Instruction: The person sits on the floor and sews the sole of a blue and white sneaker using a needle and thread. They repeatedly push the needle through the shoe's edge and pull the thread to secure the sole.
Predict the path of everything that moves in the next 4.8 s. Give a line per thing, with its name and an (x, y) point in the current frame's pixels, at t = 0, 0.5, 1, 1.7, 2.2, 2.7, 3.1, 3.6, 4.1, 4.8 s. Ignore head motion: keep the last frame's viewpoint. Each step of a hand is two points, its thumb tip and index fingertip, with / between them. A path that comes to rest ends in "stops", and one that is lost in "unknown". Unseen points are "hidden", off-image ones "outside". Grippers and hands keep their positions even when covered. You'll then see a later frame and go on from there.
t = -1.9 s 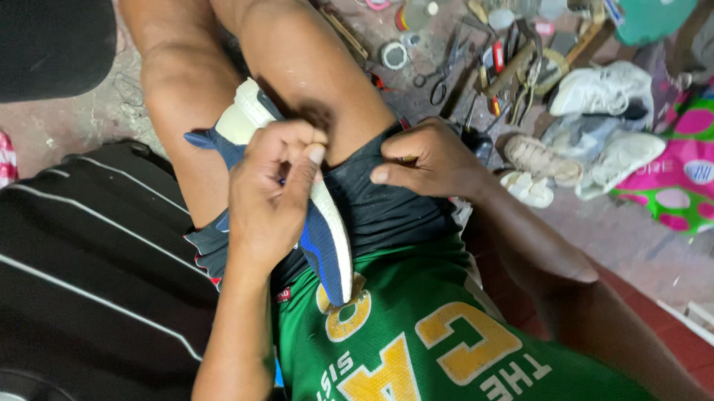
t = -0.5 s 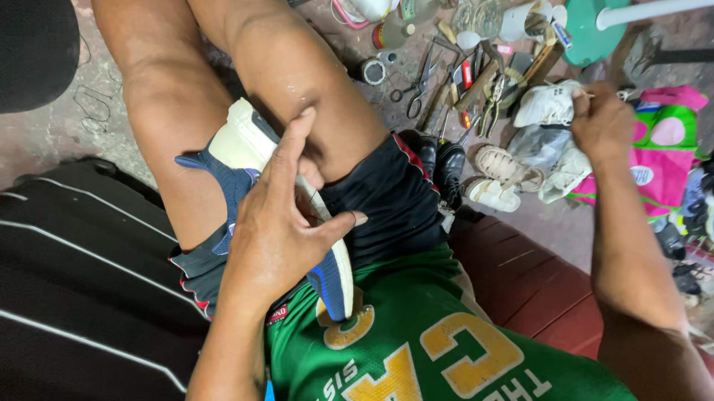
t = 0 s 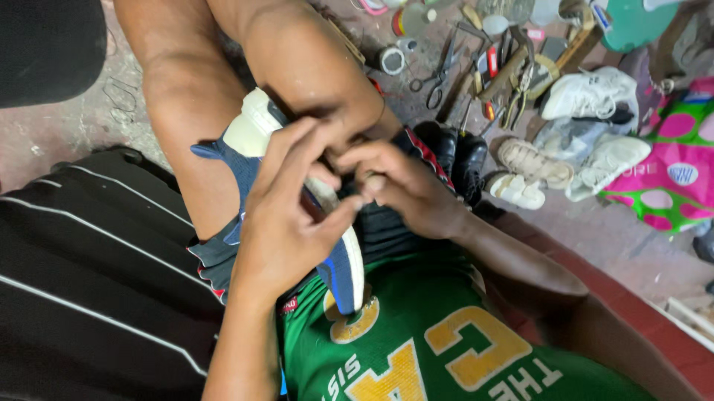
blue and white sneaker: (307, 206) (308, 201) (309, 201) (313, 200) (309, 201) (314, 201) (310, 201) (319, 194) (317, 204) (318, 215)
sewing awl needle: (368, 187) (363, 180) (363, 181) (368, 180) (390, 158) (383, 167) (391, 167) (375, 157) (358, 146) (356, 155)
thin dark thread: (377, 120) (380, 119) (234, 201) (374, 118) (358, 149) (379, 120) (374, 117) (369, 77) (227, 226) (242, 254)
left hand: (356, 202)/(330, 127) (268, 194)/(282, 181) (143, 202)/(134, 244) (299, 199)/(294, 194) (291, 197)/(287, 196) (279, 206)/(275, 188) (294, 204)/(280, 213) (275, 213)/(247, 241) (155, 285)/(193, 275) (186, 355)/(114, 360)
right hand: (370, 182)/(351, 159) (342, 213)/(336, 157) (334, 212)/(329, 164) (348, 206)/(338, 145) (362, 189)/(357, 119) (369, 210)/(358, 174) (369, 181)/(376, 171) (332, 159)/(357, 172) (342, 155)/(354, 174) (342, 166)/(355, 182)

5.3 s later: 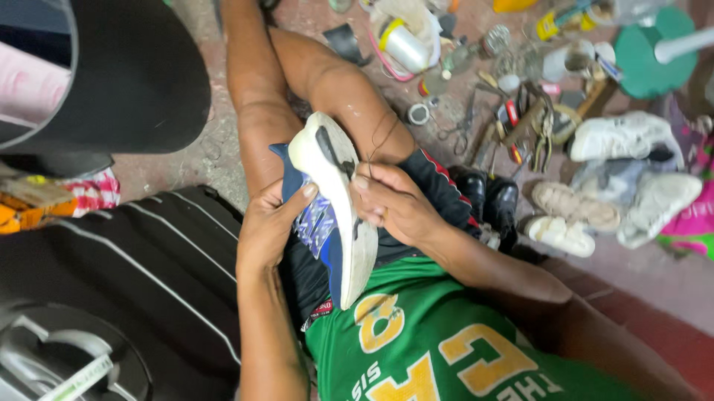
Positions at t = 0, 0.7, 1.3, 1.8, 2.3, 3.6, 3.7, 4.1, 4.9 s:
blue and white sneaker: (332, 206) (288, 192) (330, 130) (348, 146) (329, 171) (331, 188) (331, 191) (337, 192) (348, 193)
sewing awl needle: (370, 176) (379, 244) (219, 305) (227, 357) hidden (363, 191) (369, 188) (384, 180) (401, 173)
left hand: (310, 188)/(319, 187) (235, 178)/(261, 150) (283, 107)/(314, 96) (301, 111)/(333, 102) (292, 169)/(314, 139) (327, 186)/(326, 175) (333, 199)/(332, 185) (340, 196)/(338, 178) (318, 207)/(335, 187)
right hand: (359, 177)/(365, 193) (387, 247)/(359, 250) (237, 301)/(234, 301) (260, 340)/(251, 344) (352, 227)/(338, 220) (385, 196)/(361, 185) (391, 193)/(369, 184) (380, 181)/(363, 177) (395, 179)/(381, 177)

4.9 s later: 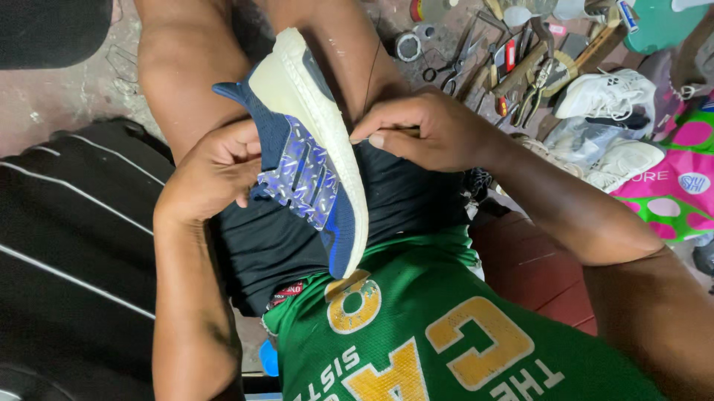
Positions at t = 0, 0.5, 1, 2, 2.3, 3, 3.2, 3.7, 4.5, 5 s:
blue and white sneaker: (312, 156) (318, 166) (324, 166) (350, 148) (343, 149) (306, 162) (304, 166) (305, 169) (320, 167) (335, 174)
sewing awl needle: (385, 134) (388, 141) (373, 128) hidden hidden (364, 143) (372, 138) (349, 147) hidden hidden
thin dark thread: (371, 72) (371, 72) (313, 106) (153, 196) (161, 178) (178, 142) (185, 159) (191, 161) (197, 160) (197, 171)
left hand: (272, 171)/(293, 142) (312, 175)/(316, 142) (318, 173)/(321, 144) (197, 164)/(184, 175) (250, 196)/(245, 173) (229, 155)/(253, 159) (279, 163)/(291, 162) (292, 164)/(301, 161) (304, 164)/(314, 160) (301, 162)/(318, 152)
right hand: (377, 142)/(357, 137) (375, 143)/(362, 139) (359, 133)/(357, 133) (402, 139)/(395, 138) (397, 146)/(389, 141) (365, 144)/(352, 146) (357, 146)/(347, 147) (350, 150)/(342, 145) (355, 157)/(363, 143) (375, 156)/(415, 139)

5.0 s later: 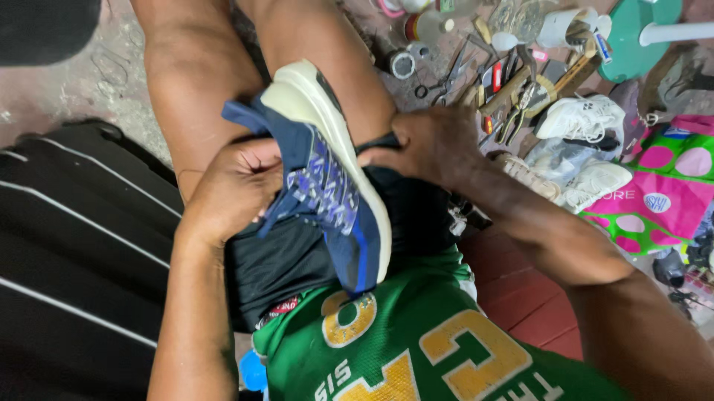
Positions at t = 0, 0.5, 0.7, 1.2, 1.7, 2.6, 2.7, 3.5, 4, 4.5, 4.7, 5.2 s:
blue and white sneaker: (326, 178) (314, 178) (325, 169) (322, 178) (299, 174) (302, 172) (307, 170) (295, 172) (296, 172) (296, 174) stops
sewing awl needle: hidden hidden hidden (405, 148) (410, 140) hidden hidden (372, 146) (352, 151) (354, 155) (355, 154) (376, 166)
thin dark thread: (190, 175) (187, 134) (202, 162) (227, 152) (189, 147) (192, 156) (195, 153) (359, 120) (213, 145) (200, 158) (193, 156) (170, 151)
left hand: (293, 166)/(310, 156) (230, 141)/(235, 140) (300, 160)/(292, 154) (354, 135)/(352, 126) (320, 158)/(339, 96) (354, 186)/(332, 58) (359, 179)/(337, 50) (222, 148)/(228, 136) (225, 163)/(192, 196) (152, 142)/(142, 155) (228, 158)/(233, 133) (290, 172)/(282, 165)
right hand: (365, 161)/(403, 145) (394, 139)/(433, 144) (390, 141)/(433, 145) (376, 150)/(381, 136) (387, 155)/(384, 160) (597, 86)/(612, 80) (577, 93)/(576, 83) (368, 156)/(354, 116) (318, 181)/(316, 115) (321, 184)/(320, 114) (326, 183)/(324, 116) (350, 191)/(347, 110)

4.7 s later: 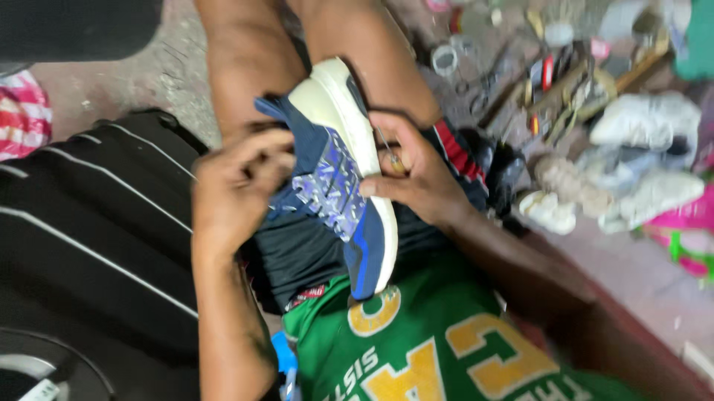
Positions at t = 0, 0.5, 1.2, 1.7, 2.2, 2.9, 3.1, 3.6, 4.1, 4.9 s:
blue and white sneaker: (339, 180) (335, 182) (340, 177) (346, 181) (347, 188) (302, 199) (298, 202) (295, 205) (317, 197) (327, 186)
sewing awl needle: (394, 159) (414, 172) (432, 150) (437, 131) (430, 100) (447, 122) (416, 153) (334, 237) (359, 199) (384, 155)
thin dark thread: (245, 159) (227, 155) (235, 152) (245, 148) (240, 155) (411, 114) (399, 116) stops
left hand: (275, 161)/(281, 138) (331, 176)/(324, 168) (325, 172)/(311, 174) (343, 177)/(336, 171) (328, 183)/(335, 175) (256, 222)/(274, 178) (250, 225)/(270, 172) (258, 232)/(278, 177) (308, 210)/(313, 175) (329, 169)/(336, 155)
right hand: (364, 187)/(365, 121) (387, 197)/(388, 117) (414, 159)/(418, 160) (436, 100)/(427, 126) (411, 102)/(418, 124) (452, 136)/(426, 131) (411, 214)/(383, 200) (375, 236)/(338, 227) (394, 199)/(366, 187) (368, 154)/(365, 153)

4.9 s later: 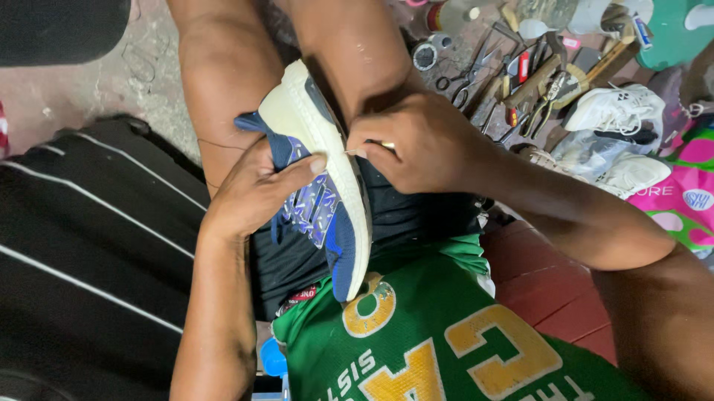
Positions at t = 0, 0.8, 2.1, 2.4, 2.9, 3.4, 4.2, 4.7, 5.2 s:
blue and white sneaker: (317, 180) (339, 176) (346, 168) (353, 175) (355, 185) (332, 181) (332, 174) (339, 171) (344, 174)
sewing awl needle: (377, 147) (413, 139) (402, 123) (409, 129) (404, 140) (386, 144) hidden hidden hidden
thin dark thread: (221, 145) (221, 145) (199, 130) (232, 171) (207, 178) (204, 133) (217, 120) (222, 123) (219, 126)
left hand: (318, 162)/(325, 147) (330, 186)/(341, 151) (298, 133)/(306, 146) (157, 176)/(159, 179) (314, 165)/(326, 164) (288, 142)/(309, 145) (321, 156)/(330, 147) (327, 158)/(337, 145) (311, 144)/(321, 139)
right hand: (361, 146)/(357, 145) (395, 143)/(386, 142) (389, 135)/(389, 137) (391, 138)/(393, 142) (387, 146)/(387, 150) (379, 149)/(372, 150) (377, 150)/(376, 145) (373, 154)/(383, 142) (374, 150)/(406, 144)

